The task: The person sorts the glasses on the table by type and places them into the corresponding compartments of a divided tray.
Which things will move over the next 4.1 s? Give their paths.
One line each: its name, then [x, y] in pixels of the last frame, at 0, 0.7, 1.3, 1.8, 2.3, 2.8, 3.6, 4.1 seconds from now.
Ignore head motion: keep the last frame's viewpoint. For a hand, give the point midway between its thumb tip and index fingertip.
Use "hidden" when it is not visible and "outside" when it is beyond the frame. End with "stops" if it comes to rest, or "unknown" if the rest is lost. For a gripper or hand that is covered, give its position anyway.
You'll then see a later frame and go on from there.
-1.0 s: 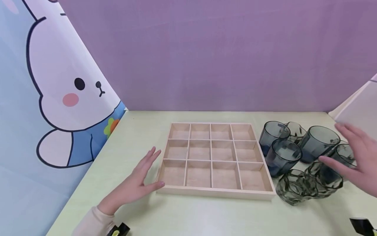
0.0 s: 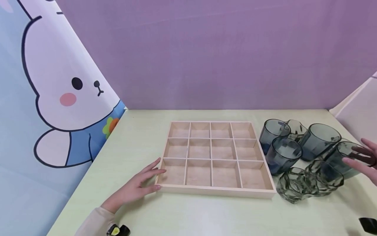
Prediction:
tall smoky blue glass: [346, 161] [346, 161] hidden hidden [329, 124] [290, 118] [243, 119] hidden

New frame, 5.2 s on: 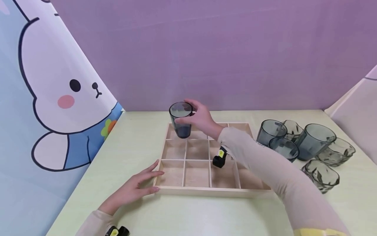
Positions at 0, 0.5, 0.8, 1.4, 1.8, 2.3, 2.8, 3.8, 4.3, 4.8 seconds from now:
right hand: [178, 109] [173, 114] [174, 119] [175, 120] [181, 121] [192, 129] [216, 135] [269, 131] [285, 136] [284, 146]

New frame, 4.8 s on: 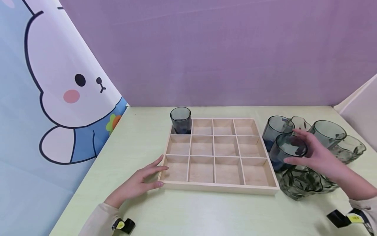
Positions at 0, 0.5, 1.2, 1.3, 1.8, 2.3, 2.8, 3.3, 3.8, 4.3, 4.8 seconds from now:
tall smoky blue glass: [287, 152] [286, 152] [293, 145] [292, 144] [281, 138] [259, 133] [240, 130] [227, 124] [218, 118] [210, 114] [206, 118]
right hand: [291, 144] [289, 144] [293, 136] [293, 135] [282, 128] [258, 124] [237, 120] [224, 115] [216, 109] [210, 104] [205, 111]

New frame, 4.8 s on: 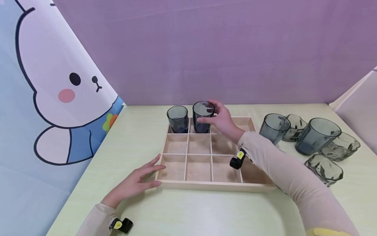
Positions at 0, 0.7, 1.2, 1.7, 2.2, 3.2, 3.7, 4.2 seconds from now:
right hand: [202, 110] [200, 113] [204, 113] [218, 113] [234, 120] [279, 121] [281, 117] [274, 122]

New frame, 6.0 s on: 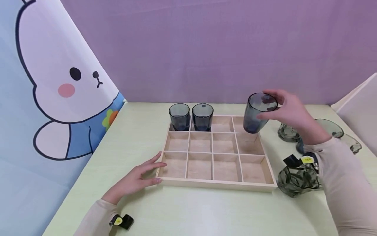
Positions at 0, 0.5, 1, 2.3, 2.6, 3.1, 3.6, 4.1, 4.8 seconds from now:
tall smoky blue glass: [259, 113] [242, 108] [232, 109] [226, 118] stops
right hand: [258, 102] [244, 99] [234, 100] [227, 112] [229, 112] [241, 110] [264, 112] [289, 116] [326, 114]

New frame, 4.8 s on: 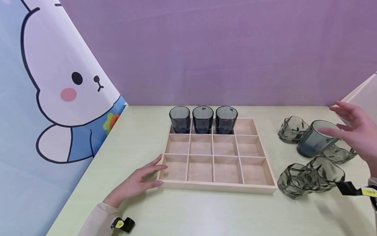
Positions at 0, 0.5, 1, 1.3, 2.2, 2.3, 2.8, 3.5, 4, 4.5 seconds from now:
tall smoky blue glass: [318, 139] [318, 139] [320, 137] [319, 137] [310, 132] [307, 131] [291, 122] [267, 112] [255, 112] [254, 114]
right hand: [326, 115] [323, 125] [322, 128] [321, 128] [305, 123] [302, 122] [287, 115] [266, 104] [254, 102] [253, 104]

